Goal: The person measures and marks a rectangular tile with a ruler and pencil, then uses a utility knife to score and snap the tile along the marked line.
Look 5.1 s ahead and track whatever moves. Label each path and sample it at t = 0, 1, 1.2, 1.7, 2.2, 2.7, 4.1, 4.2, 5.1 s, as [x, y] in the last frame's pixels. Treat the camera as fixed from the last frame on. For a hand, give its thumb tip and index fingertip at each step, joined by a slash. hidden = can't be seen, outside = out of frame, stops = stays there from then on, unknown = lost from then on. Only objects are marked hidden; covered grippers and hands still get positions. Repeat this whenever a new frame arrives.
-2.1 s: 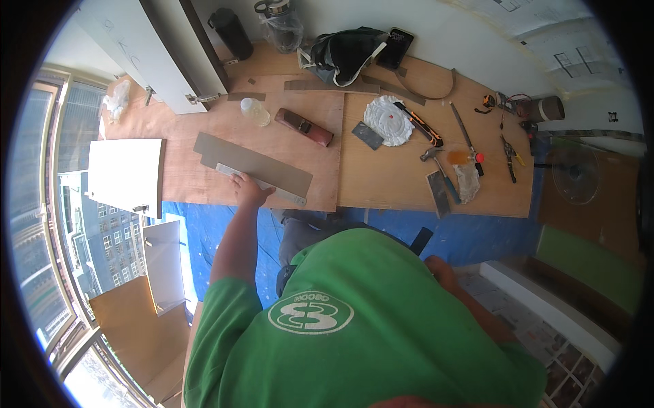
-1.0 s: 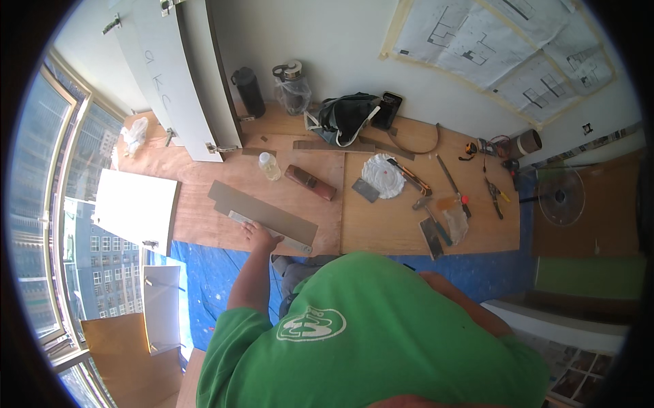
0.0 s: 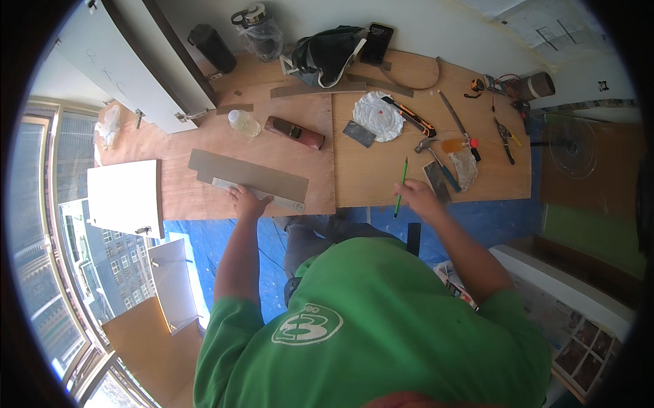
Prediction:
green pencil: [401, 187] [325, 207] [326, 208] [308, 203] [276, 191] [252, 181] [245, 179] [261, 181] [326, 205]
right hand: [398, 183]/[396, 192] [326, 210]/[331, 209] [326, 210]/[331, 209] [308, 205]/[312, 202] [276, 193]/[281, 190] [252, 184]/[257, 180] [244, 179]/[248, 176] [260, 184]/[263, 181] [327, 207]/[333, 206]

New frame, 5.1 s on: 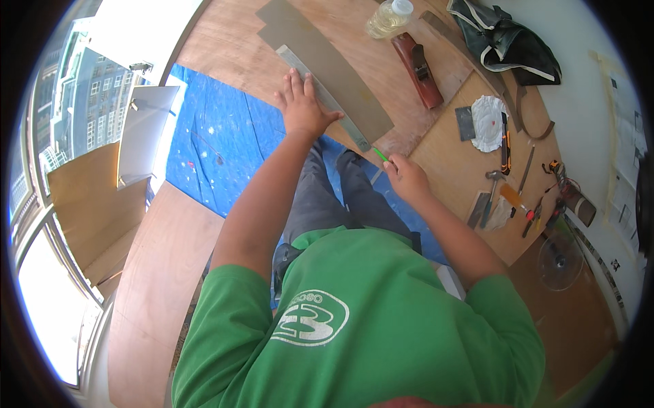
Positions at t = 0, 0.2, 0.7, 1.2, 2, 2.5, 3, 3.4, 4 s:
steel ruler: [326, 96] [326, 96] [326, 96] [326, 96] [326, 96] [326, 96] [325, 97] [324, 96] [312, 91]
green pencil: [387, 161] [387, 162] [381, 153] [349, 109] [315, 69] [391, 166] [373, 147] [376, 158] [363, 173]
right hand: [388, 164]/[393, 166] [387, 163]/[392, 165] [381, 157]/[386, 157] [347, 110]/[353, 110] [315, 70]/[321, 70] [390, 169]/[396, 168] [363, 148]/[368, 149] [367, 154]/[365, 150] [364, 161]/[364, 158]

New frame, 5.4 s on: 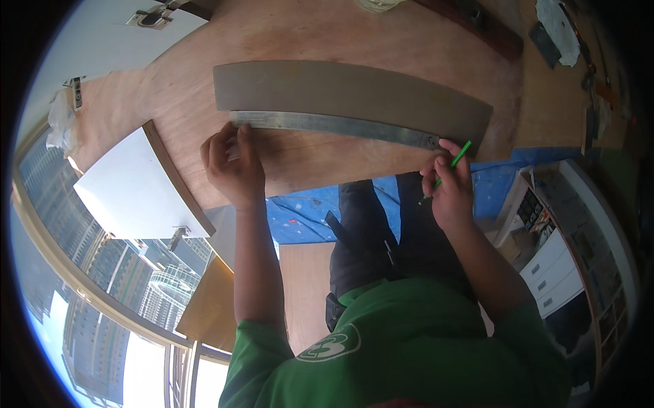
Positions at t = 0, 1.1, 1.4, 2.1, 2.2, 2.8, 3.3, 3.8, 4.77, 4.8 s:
steel ruler: [337, 124] [339, 125] [340, 124] [340, 125] [340, 125] [319, 124] [312, 124] stops
green pencil: [446, 171] [446, 172] [446, 172] [446, 173] [446, 174] [455, 148] [461, 140] [460, 143] [467, 138] [467, 138]
left hand: [244, 128]/[233, 126] [259, 132]/[229, 123] [258, 132]/[228, 124] [256, 132]/[228, 123] [257, 133]/[228, 124] [255, 133]/[234, 120] [258, 133]/[236, 120] [257, 132]/[237, 120] [261, 128]/[237, 118] [261, 128]/[236, 118]
right hand: [441, 157]/[439, 143] [442, 159]/[435, 145] [442, 160]/[434, 145] [441, 161]/[434, 144] [441, 161]/[435, 144] [437, 147]/[441, 132] [443, 145]/[446, 131] [442, 146]/[446, 131] [445, 143]/[451, 129] [445, 143]/[451, 129]

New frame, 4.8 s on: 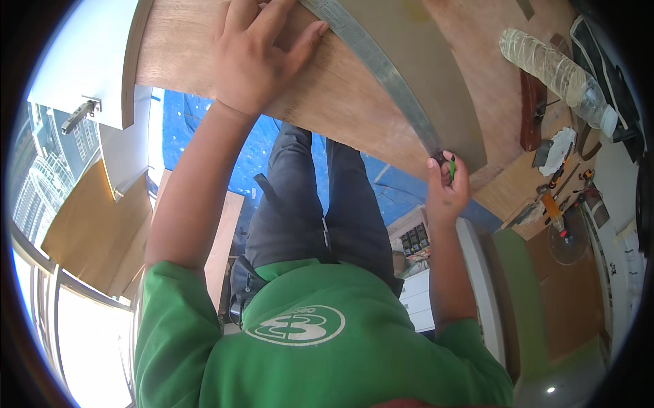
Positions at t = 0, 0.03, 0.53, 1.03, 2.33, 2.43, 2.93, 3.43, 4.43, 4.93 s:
green pencil: [452, 169] [452, 169] [452, 167] [456, 168] [452, 166] [452, 166] [453, 167] [454, 166] [449, 167] [461, 147]
left hand: [314, 25]/outside [313, 26]/outside [309, 24]/outside [314, 23]/outside [324, 37]/[342, 0] [304, 12]/outside [293, 3]/outside [295, 2]/outside [345, 102]/[381, 82] [364, 117]/[387, 87]
right hand: [430, 161]/[442, 154] [431, 161]/[443, 153] [432, 158]/[443, 151] [436, 158]/[446, 151] [432, 159]/[443, 151] [432, 158]/[443, 151] [432, 159]/[443, 152] [433, 158]/[444, 151] [428, 160]/[441, 151] [457, 155]/[462, 135]

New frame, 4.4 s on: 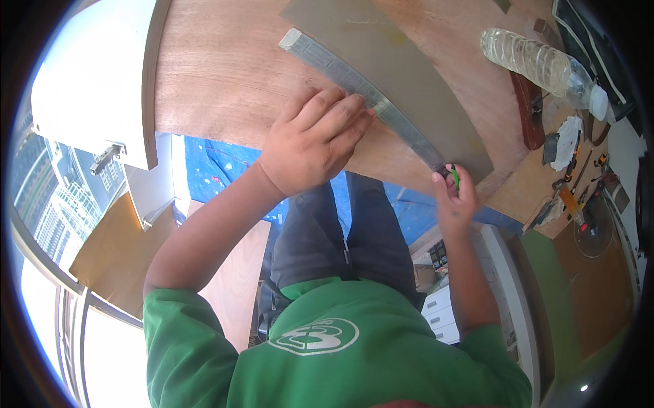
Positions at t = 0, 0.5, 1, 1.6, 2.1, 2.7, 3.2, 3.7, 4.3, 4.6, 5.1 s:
steel ruler: [372, 97] [370, 96] [370, 96] [370, 96] [370, 96] [370, 96] [370, 96] [370, 96] [370, 96] [362, 108] [365, 111]
green pencil: [456, 180] [461, 159] [416, 124] [352, 59] [354, 57] [426, 134] [362, 64] [470, 201] [480, 219] [516, 178] [527, 168]
left hand: [344, 133]/[371, 111] [365, 144]/[380, 114] [364, 143]/[380, 112] [366, 146]/[375, 120] [367, 147]/[379, 120] [367, 144]/[380, 114] [367, 142]/[375, 118] [359, 138]/[373, 108] [349, 128]/[362, 103] [351, 119]/[376, 101] [365, 116]/[383, 107]
right hand: [435, 175]/[446, 166] [458, 169]/[460, 148] [431, 141]/[420, 117] [374, 79]/[365, 63] [376, 85]/[370, 71] [441, 155]/[430, 127] [381, 90]/[372, 69] [478, 218]/[474, 198] [478, 224]/[481, 215] [514, 183]/[519, 175] [496, 183]/[509, 172]

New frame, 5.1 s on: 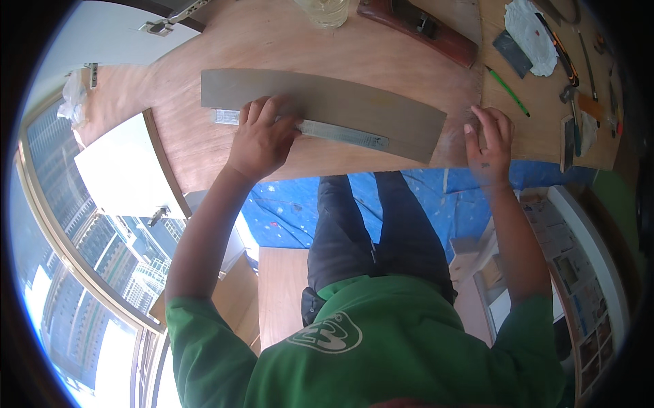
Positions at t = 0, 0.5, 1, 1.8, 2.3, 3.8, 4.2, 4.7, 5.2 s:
steel ruler: [302, 128] [292, 127] [284, 146] [508, 106] [485, 89] [482, 76] stops
left hand: [292, 133]/[297, 120] [300, 130]/[302, 119] [309, 177]/[309, 175] [344, 229]/[338, 219] [301, 234]/[294, 230] [278, 217]/[273, 224] [291, 252]/[285, 248] [307, 264]/[306, 263] [346, 274]/[344, 274]
right hand: [469, 126]/[473, 107] [361, 147]/[361, 133] [371, 168]/[370, 161] [510, 162]/[518, 155] [487, 136]/[493, 131] [470, 193]/[470, 196] [483, 167]/[485, 167] [483, 209]/[487, 209] [506, 201]/[509, 194]

